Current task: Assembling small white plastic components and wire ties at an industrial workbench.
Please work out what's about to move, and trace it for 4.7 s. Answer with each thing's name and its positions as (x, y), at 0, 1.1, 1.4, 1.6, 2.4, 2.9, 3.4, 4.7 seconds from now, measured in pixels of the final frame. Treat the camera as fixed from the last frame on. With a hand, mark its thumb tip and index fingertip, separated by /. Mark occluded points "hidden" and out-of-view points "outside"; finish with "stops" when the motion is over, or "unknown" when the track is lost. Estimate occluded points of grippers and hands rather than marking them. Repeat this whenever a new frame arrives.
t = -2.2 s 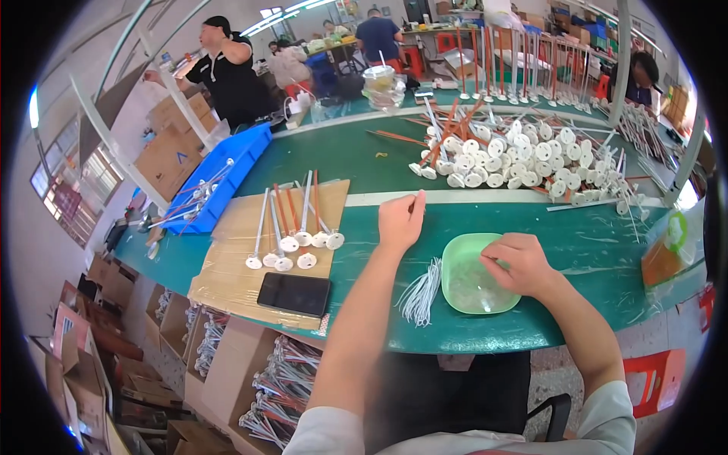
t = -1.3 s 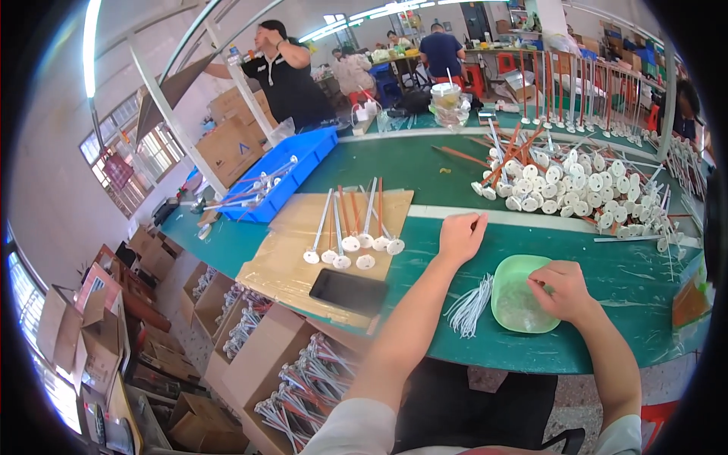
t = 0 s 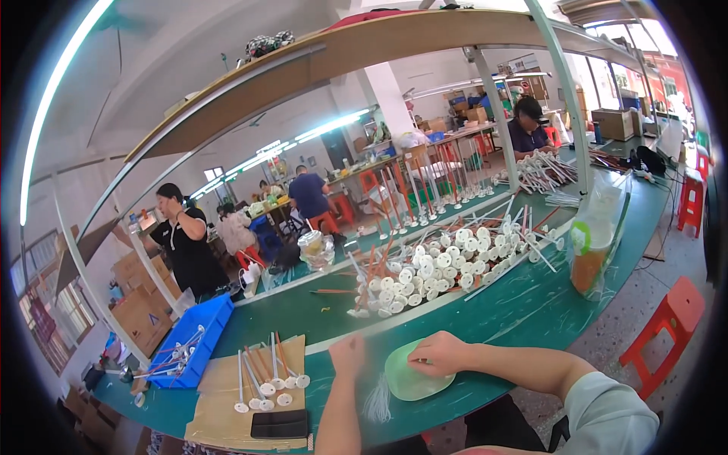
LED strip with white round base: hidden hidden hidden hidden (437, 260) (426, 264) (417, 312) (386, 303)
left hand: (361, 334)/(360, 340) (360, 332)/(360, 343) (361, 329)/(360, 340) (361, 330)/(361, 342) (380, 327)/(380, 338) (387, 326)/(387, 338) (392, 325)/(404, 330) (401, 336)/(404, 329)
right hand: (414, 364)/(414, 361) (417, 368)/(417, 365) (417, 360)/(417, 358) (415, 364)/(417, 361) (439, 269)/(436, 259) (425, 270)/(420, 261) (418, 316)/(414, 299) (418, 337)/(413, 331)

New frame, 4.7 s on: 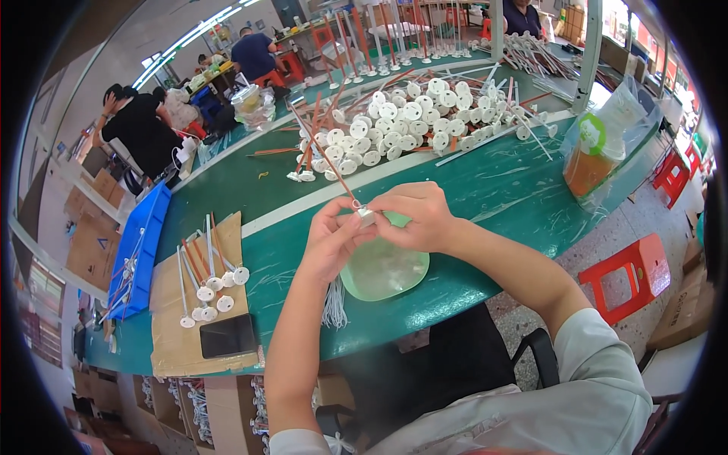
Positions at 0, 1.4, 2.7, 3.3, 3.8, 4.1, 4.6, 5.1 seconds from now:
LED strip with white round base: (333, 167) (265, 189) (275, 210) (291, 220) (278, 230) (293, 209) (306, 221) (303, 219)
left hand: (355, 214)/(358, 203) (320, 205)/(320, 184) (349, 219)/(343, 191) (353, 221)/(342, 189) (363, 222)/(350, 194) (353, 232)/(350, 198) (362, 215)/(355, 192) (363, 219)/(354, 193)
right hand: (378, 216)/(372, 208) (376, 250)/(374, 240) (369, 236)/(366, 231) (372, 216)/(368, 207) (375, 218)/(369, 211) (374, 228)/(365, 223) (378, 208)/(378, 204) (379, 211)/(377, 208)

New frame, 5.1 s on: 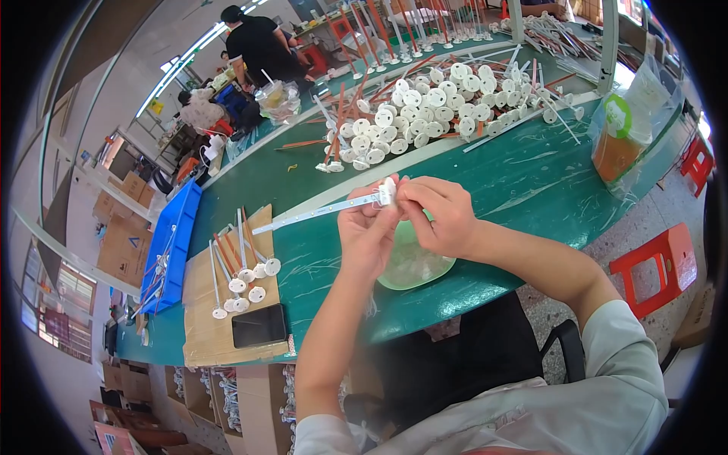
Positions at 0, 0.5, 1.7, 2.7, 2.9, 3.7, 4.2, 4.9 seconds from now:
LED strip with white round base: (330, 209) (318, 201) (252, 254) (249, 245) (249, 245) hidden hidden hidden
LED strip with white round base: hidden hidden hidden (370, 92) (365, 88) (353, 144) (338, 143) (316, 170)
left hand: (391, 208)/(381, 182) (389, 205)/(381, 184) (250, 224)/(236, 220) (341, 177)/(341, 190) (346, 168)/(352, 181) (371, 204)/(372, 173) (375, 208)/(371, 174) (376, 203)/(367, 175)
right hand: (406, 199)/(404, 196) (406, 200)/(401, 195) (409, 207)/(406, 202) (377, 99)/(377, 94) (361, 107)/(360, 100) (402, 197)/(386, 180) (401, 197)/(387, 184) (413, 257)/(411, 255)

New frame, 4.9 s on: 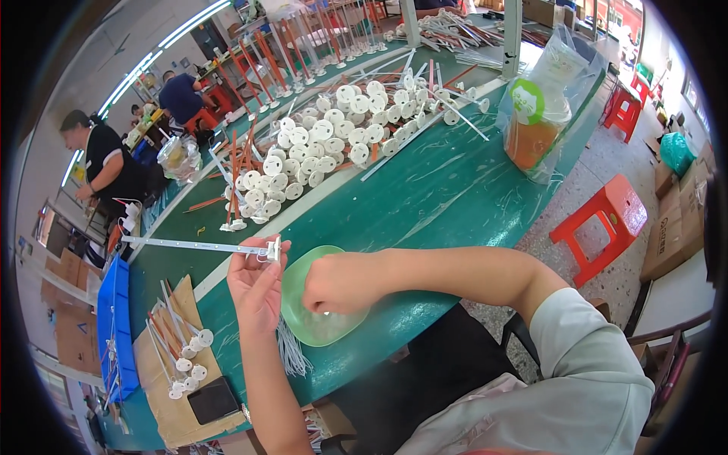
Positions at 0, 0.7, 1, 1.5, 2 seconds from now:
LED strip with white round base: (207, 246) (210, 249) (207, 251) (214, 268) (225, 281)
left hand: (274, 265)/(259, 236) (274, 266)/(260, 240) (268, 262)/(253, 238) (259, 270)/(241, 242) (273, 279)/(248, 252)
right hand: (329, 307)/(327, 305) (314, 303)/(315, 300) (294, 278)/(288, 275) (288, 246)/(282, 240) (284, 258)/(280, 254)

